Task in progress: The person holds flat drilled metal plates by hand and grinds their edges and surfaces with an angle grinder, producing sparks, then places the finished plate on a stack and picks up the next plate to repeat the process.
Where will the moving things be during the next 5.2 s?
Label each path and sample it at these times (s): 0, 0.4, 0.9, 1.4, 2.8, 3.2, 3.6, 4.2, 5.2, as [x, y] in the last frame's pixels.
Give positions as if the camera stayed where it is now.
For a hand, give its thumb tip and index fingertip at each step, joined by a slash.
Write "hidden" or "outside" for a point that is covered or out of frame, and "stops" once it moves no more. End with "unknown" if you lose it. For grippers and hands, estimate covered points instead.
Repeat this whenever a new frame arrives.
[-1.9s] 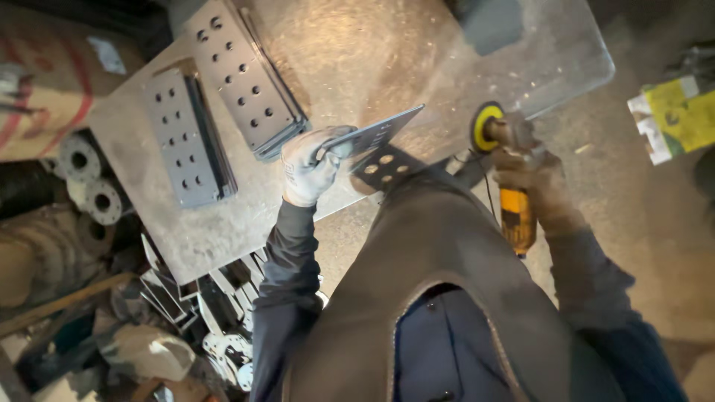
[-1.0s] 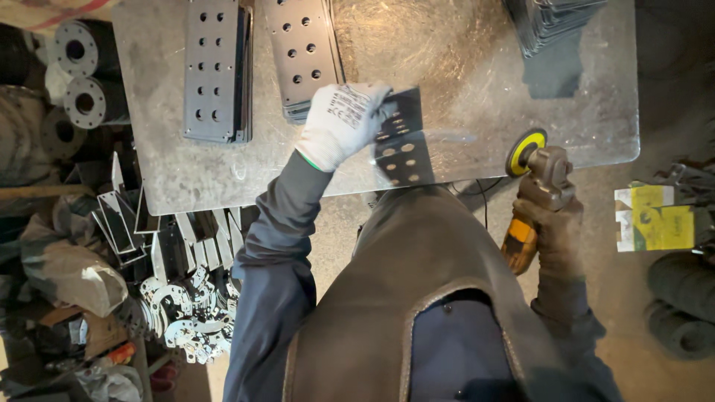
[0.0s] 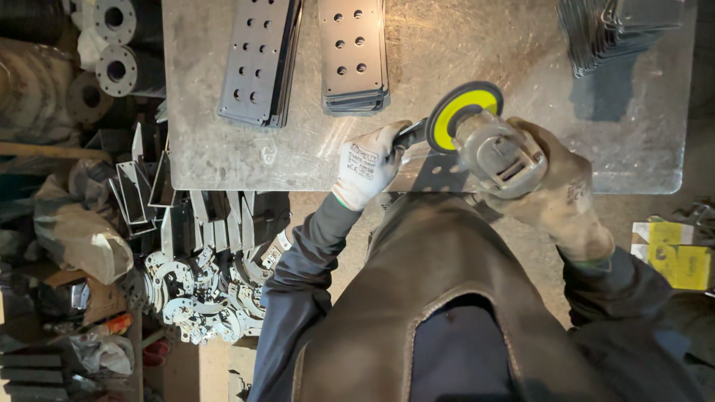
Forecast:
yellow angle grinder: [497, 154] [530, 166] [487, 164] [509, 178] [514, 182] [482, 173] [505, 166] [534, 179] [557, 212]
drilled metal plate: [427, 130] [426, 152] [401, 153] [414, 153] [425, 145] [409, 153] [433, 146] [440, 149] [423, 160]
left hand: [401, 148]/[408, 123] [403, 160]/[404, 148] [387, 162]/[397, 144] [377, 172]/[385, 154] [400, 159]/[396, 143] [400, 166]/[406, 146] [405, 165]/[401, 149] [384, 174]/[387, 161] [388, 174]/[384, 166]
right hand: [478, 190]/[515, 125] [511, 201]/[516, 155] [471, 207]/[473, 153] [494, 193]/[495, 162] [486, 208]/[510, 164] [465, 200]/[498, 144] [482, 192]/[489, 155] [520, 176]/[521, 157] [543, 212]/[546, 198]

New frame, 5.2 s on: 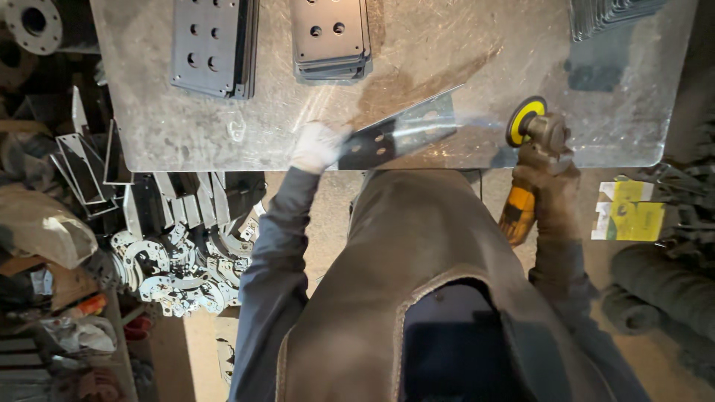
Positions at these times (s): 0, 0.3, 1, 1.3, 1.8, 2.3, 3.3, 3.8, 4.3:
yellow angle grinder: [532, 165] [535, 178] [535, 180] [541, 188] [534, 193] [520, 177] [534, 196] [528, 198] [531, 202]
drilled metal plate: [397, 117] [406, 113] [408, 115] [400, 131] [385, 135] [380, 153] [399, 149] stops
left hand: [361, 134]/[357, 125] [411, 118]/[400, 109] [405, 117]/[410, 103] [445, 119]/[443, 105] [448, 129]/[443, 125] [437, 153]/[440, 146] [435, 166]/[453, 156] [429, 168]/[446, 156] [429, 169]/[447, 160]
right hand: [519, 167]/[522, 152] [518, 182]/[524, 151] [517, 185]/[529, 147] [522, 194]/[536, 161] [512, 204]/[524, 180] [498, 195]/[518, 165] [516, 218]/[518, 191] [515, 205]/[513, 179] [514, 218]/[516, 183]

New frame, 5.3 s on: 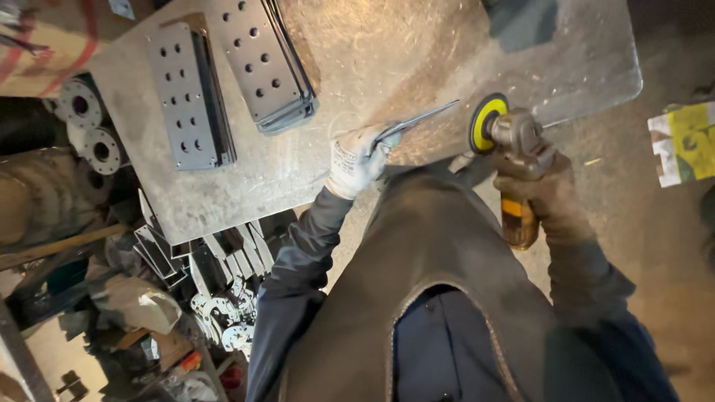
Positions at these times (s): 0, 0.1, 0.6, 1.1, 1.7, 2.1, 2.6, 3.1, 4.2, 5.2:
yellow angle grinder: [517, 165] [519, 157] [506, 146] [518, 164] [528, 148] [507, 125] [470, 115] [505, 127] [514, 139] [516, 134]
drilled metal plate: [397, 128] [398, 125] [407, 139] [414, 140] [381, 98] [382, 111] [374, 122] [367, 156] [329, 132] [362, 104]
left hand: [388, 142]/[394, 127] [393, 137]/[400, 122] [416, 142]/[419, 129] [403, 151]/[411, 137] [375, 105]/[366, 98] [374, 117]/[364, 114] [365, 133]/[359, 124] [352, 183]/[351, 170] [350, 166]/[306, 153] [370, 164]/[349, 132]
right hand: [496, 184]/[504, 146] [493, 184]/[514, 128] [481, 180]/[500, 125] [504, 171]/[506, 140] [503, 166]/[514, 125] [474, 157]/[507, 91] [461, 146]/[461, 100] [495, 151]/[493, 122] [503, 149]/[503, 120] [505, 144]/[504, 123]

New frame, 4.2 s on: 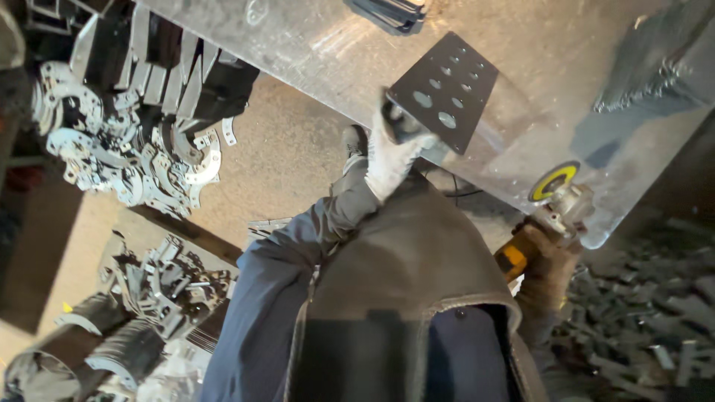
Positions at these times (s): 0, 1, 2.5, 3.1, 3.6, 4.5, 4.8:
yellow angle grinder: [542, 229] [546, 227] [567, 131] [554, 195] [532, 200] [532, 206] [531, 209]
drilled metal plate: [445, 89] [485, 96] [486, 113] [394, 92] [398, 117] outside outside
left hand: [435, 136]/[397, 80] [431, 144]/[452, 105] [468, 124]/[491, 92] [314, 41]/[337, 68] [321, 82]/[341, 99] [409, 16]/outside [441, 31]/outside
right hand: [530, 229]/[545, 209] [533, 227]/[543, 212] [529, 150]/[569, 110] [540, 193]/[556, 178] [517, 197]/[531, 188] [509, 207]/[514, 202] [512, 204]/[520, 198]

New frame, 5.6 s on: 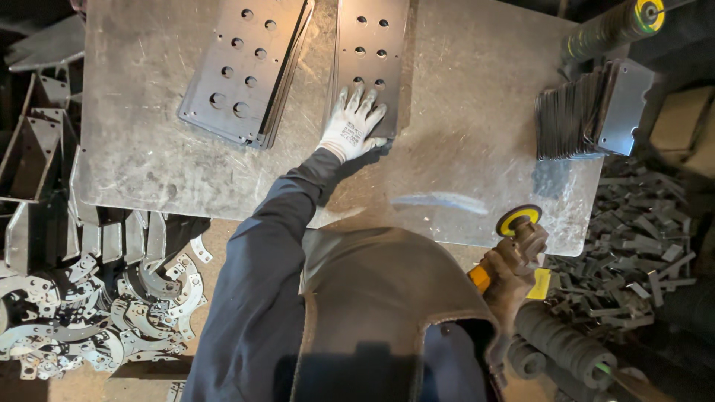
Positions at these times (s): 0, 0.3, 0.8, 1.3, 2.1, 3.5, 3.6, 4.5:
yellow angle grinder: [508, 251] [519, 245] [528, 205] [510, 202] [489, 210] [469, 180] [468, 181] [478, 191]
drilled metal plate: [371, 50] [369, 49] [359, 81] stops
left hand: [394, 141]/[394, 95] [399, 152]/[397, 102] [510, 269]/[513, 240] [506, 267]/[508, 230] [507, 275]/[501, 220] [476, 245]/[476, 210] stops
right hand: [493, 251]/[503, 243] [507, 249]/[519, 237] [515, 205]/[526, 185] [477, 234]/[500, 200] [476, 257]/[485, 215] [474, 244]/[486, 212] [472, 241]/[485, 210] [458, 206]/[473, 181]

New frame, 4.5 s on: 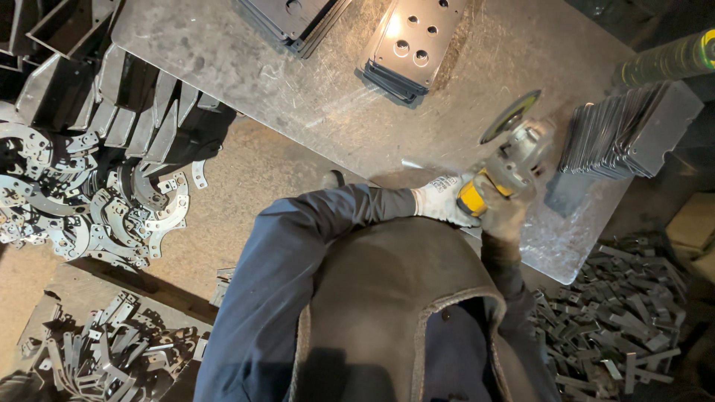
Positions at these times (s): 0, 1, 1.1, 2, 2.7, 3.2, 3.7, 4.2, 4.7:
yellow angle grinder: [503, 168] [499, 169] [496, 169] [490, 205] [488, 218] [489, 218] [500, 232] [517, 261] [518, 278]
drilled metal plate: [293, 11] [293, 11] [293, 11] outside [318, 1] [324, 71] [300, 88] [445, 158] [459, 173]
left hand: [482, 228]/[498, 190] [467, 227]/[475, 196] [464, 226]/[470, 197] [322, 25]/outside outside [284, 100]/[292, 99] [223, 116]/[227, 111] [389, 147]/[384, 143] [400, 165]/[404, 154]
right hand: [478, 176]/[501, 157] [474, 172]/[506, 143] [473, 169]/[502, 142] [478, 209]/[482, 204] [473, 223]/[476, 214] [473, 225]/[478, 219] [484, 237]/[491, 229] [504, 262]/[511, 251] [504, 276]/[507, 270]

